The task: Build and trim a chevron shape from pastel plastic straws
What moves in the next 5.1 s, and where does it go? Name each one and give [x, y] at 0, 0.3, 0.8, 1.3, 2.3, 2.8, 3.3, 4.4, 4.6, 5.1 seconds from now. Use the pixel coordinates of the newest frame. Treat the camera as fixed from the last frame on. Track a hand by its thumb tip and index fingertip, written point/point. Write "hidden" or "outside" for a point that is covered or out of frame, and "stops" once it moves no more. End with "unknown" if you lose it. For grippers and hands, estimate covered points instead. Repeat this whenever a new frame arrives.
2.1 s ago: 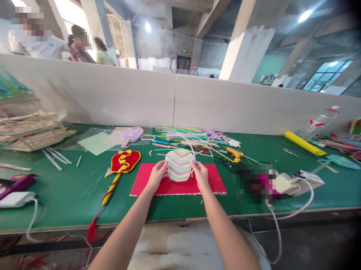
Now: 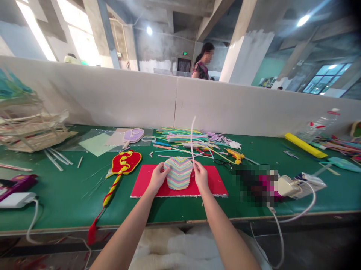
bunch of pastel pipe cleaners: [192, 140] [198, 144] [166, 152] [169, 156] [169, 144] [181, 149] [186, 145] [183, 179] [186, 181] [183, 175]
left hand: [171, 167]/[171, 165] [170, 167]/[168, 164] [175, 152]/[177, 153] [168, 151]/[172, 152] [172, 139]/[170, 142] [187, 148]/[187, 155] [194, 159]/[198, 162] [174, 178]/[175, 179] [170, 175]/[171, 176] [173, 171]/[170, 174]
right hand: [195, 164]/[192, 161] [197, 164]/[194, 163] [187, 167]/[183, 168] [192, 156]/[190, 157] [194, 148]/[193, 150] [204, 133]/[202, 132] [185, 139]/[184, 141] [187, 180]/[187, 186] [184, 177]/[185, 182] [185, 176]/[184, 178]

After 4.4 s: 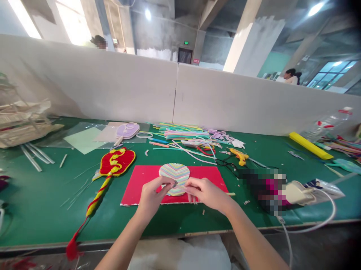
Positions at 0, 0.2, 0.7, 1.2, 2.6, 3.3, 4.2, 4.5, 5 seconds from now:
bunch of pastel pipe cleaners: [182, 187] [186, 189] [182, 182] [182, 179] [187, 180] [189, 186] [185, 181] stops
left hand: [171, 185]/[173, 186] [167, 181]/[168, 183] [170, 177]/[166, 179] [172, 181]/[169, 180] [171, 184]/[174, 184] [178, 195]/[183, 194] [175, 179]/[172, 178] [176, 176]/[172, 178] [178, 180]/[175, 184]
right hand: [186, 189]/[187, 195] [184, 185]/[184, 190] [185, 183]/[183, 185] [188, 180]/[189, 183] [190, 180]/[189, 182] [193, 185]/[195, 188] [192, 183]/[195, 186] [190, 182]/[192, 185] [192, 183]/[195, 186]

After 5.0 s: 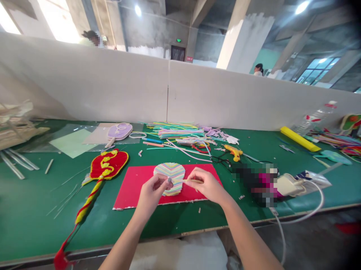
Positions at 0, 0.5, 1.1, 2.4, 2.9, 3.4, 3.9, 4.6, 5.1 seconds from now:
bunch of pastel pipe cleaners: [180, 181] [179, 180] [181, 176] [178, 146] [170, 144] [170, 139] [172, 138] [170, 140] [158, 137]
left hand: [171, 180]/[169, 184] [172, 180]/[171, 183] [174, 174]/[171, 179] [159, 145]/[157, 147] [170, 141]/[171, 146] [170, 135]/[171, 137] [172, 135]/[173, 137] [175, 138]/[175, 140] [160, 134]/[159, 135]
right hand: [187, 182]/[190, 184] [184, 180]/[185, 184] [186, 175]/[185, 179] [201, 145]/[201, 149] [189, 147]/[188, 150] [194, 130]/[192, 133] [180, 142]/[182, 148] [178, 143]/[181, 149] [192, 158]/[190, 156]

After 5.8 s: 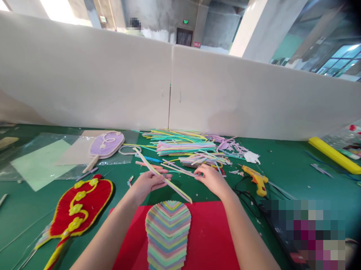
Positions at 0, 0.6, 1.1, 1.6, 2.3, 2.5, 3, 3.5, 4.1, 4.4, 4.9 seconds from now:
bunch of pastel pipe cleaners: [162, 178] [165, 177] [166, 178] [166, 177] [161, 174] [161, 174] [162, 174] [161, 174] [161, 173] [160, 173] [158, 170]
light blue pipe cleaner: hidden hidden hidden hidden hidden hidden hidden hidden [208, 107] [176, 139] [159, 166]
left hand: [167, 176]/[166, 173] [170, 177]/[170, 174] [174, 179]/[174, 175] [173, 178]/[172, 175] [167, 173]/[166, 171] stops
right hand: [197, 178]/[195, 177] [198, 172]/[198, 174] [186, 179]/[186, 181] [201, 169]/[196, 167] [189, 147]/[187, 145] [188, 153]/[188, 150] [189, 149]/[187, 151] [189, 146]/[190, 147] [212, 112]/[213, 116] [181, 136]/[184, 141] [169, 170]/[170, 174]

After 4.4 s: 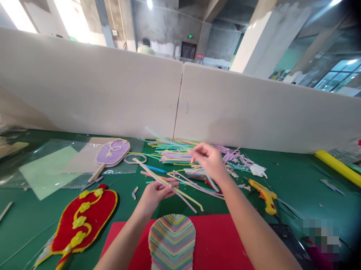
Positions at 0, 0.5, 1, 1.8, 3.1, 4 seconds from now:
light blue pipe cleaner: [186, 152] [167, 179] [167, 181] [168, 182] [168, 180] [198, 174]
pink pipe cleaner: hidden hidden [189, 156] [202, 135] [166, 183] [173, 184]
left hand: [176, 184]/[174, 181] [176, 186]/[176, 183] [172, 180]/[173, 181] [175, 182]/[176, 183] [180, 188]/[182, 186] [182, 187]/[183, 188]
right hand: [191, 150]/[194, 155] [176, 183]/[177, 187] [199, 156]/[196, 157] [215, 133]/[212, 132] [184, 193]/[179, 192] [204, 176]/[201, 176]

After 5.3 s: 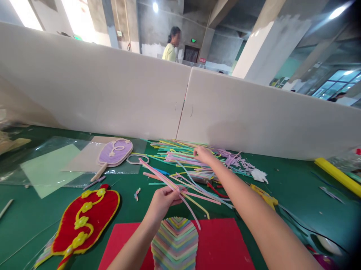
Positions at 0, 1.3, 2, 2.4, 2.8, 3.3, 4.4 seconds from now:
mint green pipe cleaner: hidden [220, 116] [177, 184] hidden hidden hidden hidden
left hand: [184, 189]/[184, 189] [181, 187]/[183, 187] [185, 190]/[185, 192] [180, 185]/[180, 186] [182, 186]/[182, 185] [184, 189]/[184, 191] [172, 179]/[175, 181]
right hand: [195, 158]/[194, 157] [220, 119]/[219, 122] [188, 188]/[189, 195] [188, 191]/[184, 187] [186, 194]/[184, 197] [185, 192]/[183, 198] [196, 191]/[194, 197]

